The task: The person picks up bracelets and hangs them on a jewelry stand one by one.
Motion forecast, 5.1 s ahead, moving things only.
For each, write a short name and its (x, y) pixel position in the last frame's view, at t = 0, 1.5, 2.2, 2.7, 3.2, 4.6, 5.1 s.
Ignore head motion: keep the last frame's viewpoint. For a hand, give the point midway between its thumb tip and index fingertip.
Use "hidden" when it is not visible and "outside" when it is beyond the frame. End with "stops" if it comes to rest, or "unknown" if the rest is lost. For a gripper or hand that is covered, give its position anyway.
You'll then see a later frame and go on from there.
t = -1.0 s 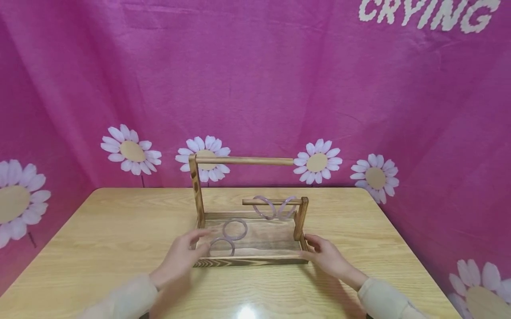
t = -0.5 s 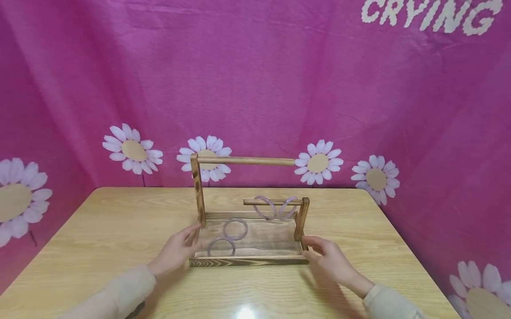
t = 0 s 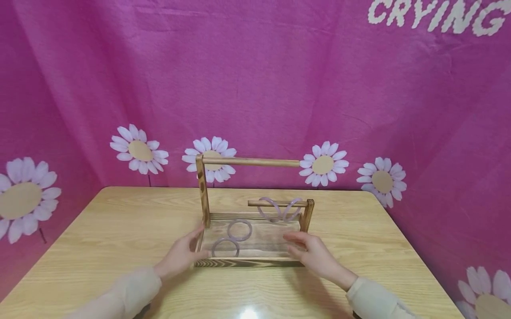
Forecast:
translucent purple bracelet: (240, 230) (240, 230) (240, 232) (243, 234) (243, 233) (237, 234) (229, 228)
right hand: (286, 238) (245, 223) (245, 226) (248, 228) (244, 228) (237, 224) (231, 221)

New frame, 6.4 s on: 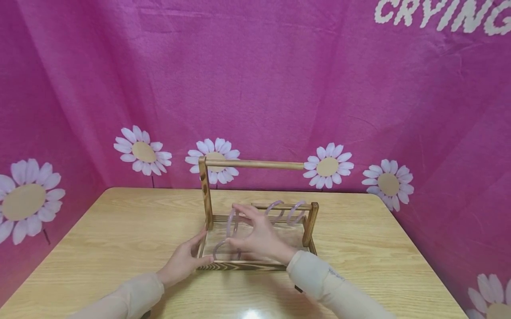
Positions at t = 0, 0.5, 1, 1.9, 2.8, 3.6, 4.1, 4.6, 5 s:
translucent purple bracelet: (232, 222) (250, 211) (276, 200) (304, 185) (304, 167) (287, 161) (278, 157) (264, 158) (254, 158)
right hand: (233, 219) (250, 208) (276, 197) (304, 181) (300, 167) (286, 160) (277, 157) (264, 158) (253, 159)

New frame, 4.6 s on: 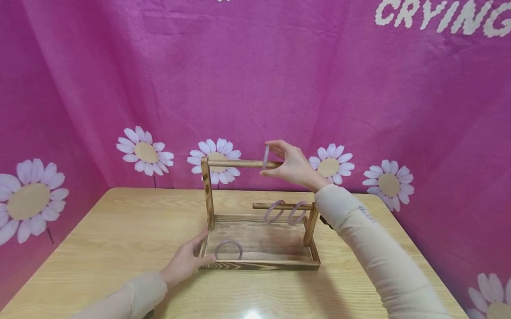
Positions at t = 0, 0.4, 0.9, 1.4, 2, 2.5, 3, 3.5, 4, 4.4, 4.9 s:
translucent purple bracelet: (266, 158) (255, 159) (248, 158) (243, 161) (235, 167) stops
right hand: (265, 158) (255, 159) (249, 158) (244, 161) (236, 165) (239, 167) (239, 162) (253, 140) (258, 142) (262, 155) (260, 181)

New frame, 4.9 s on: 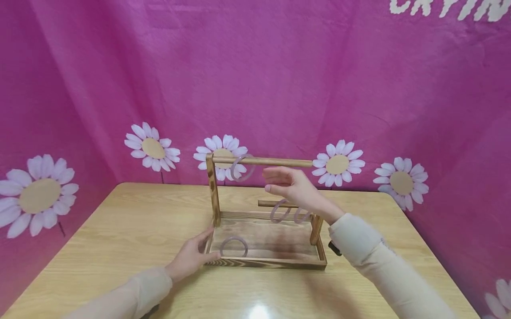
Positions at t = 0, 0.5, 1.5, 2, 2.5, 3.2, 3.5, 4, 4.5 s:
translucent purple bracelet: (234, 248) (234, 248) (234, 248) (234, 247) (236, 247) (240, 242) stops
right hand: (266, 179) (259, 204) (245, 236) (240, 240) (241, 241) (245, 236) (246, 236) (247, 237) (243, 232)

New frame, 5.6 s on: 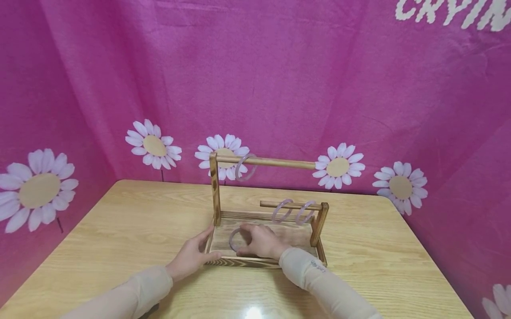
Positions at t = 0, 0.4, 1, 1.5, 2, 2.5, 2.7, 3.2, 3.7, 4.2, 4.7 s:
translucent purple bracelet: (240, 240) (235, 239) (228, 234) (227, 231) (228, 232) (242, 223) (250, 218) (274, 198) (294, 193) (310, 186) (322, 176)
right hand: (241, 237) (237, 232) (230, 229) (228, 226) (229, 227) (243, 220) (251, 215) (273, 196) (293, 190) (309, 184) (320, 175)

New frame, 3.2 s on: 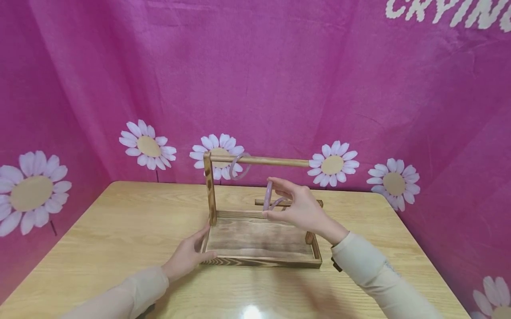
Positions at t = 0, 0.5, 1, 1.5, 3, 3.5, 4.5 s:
translucent purple bracelet: (268, 197) (288, 191) (304, 184) (316, 174) (289, 158) (278, 160) (276, 169)
right hand: (268, 195) (287, 189) (303, 182) (314, 173) (288, 157) (279, 161) (276, 168)

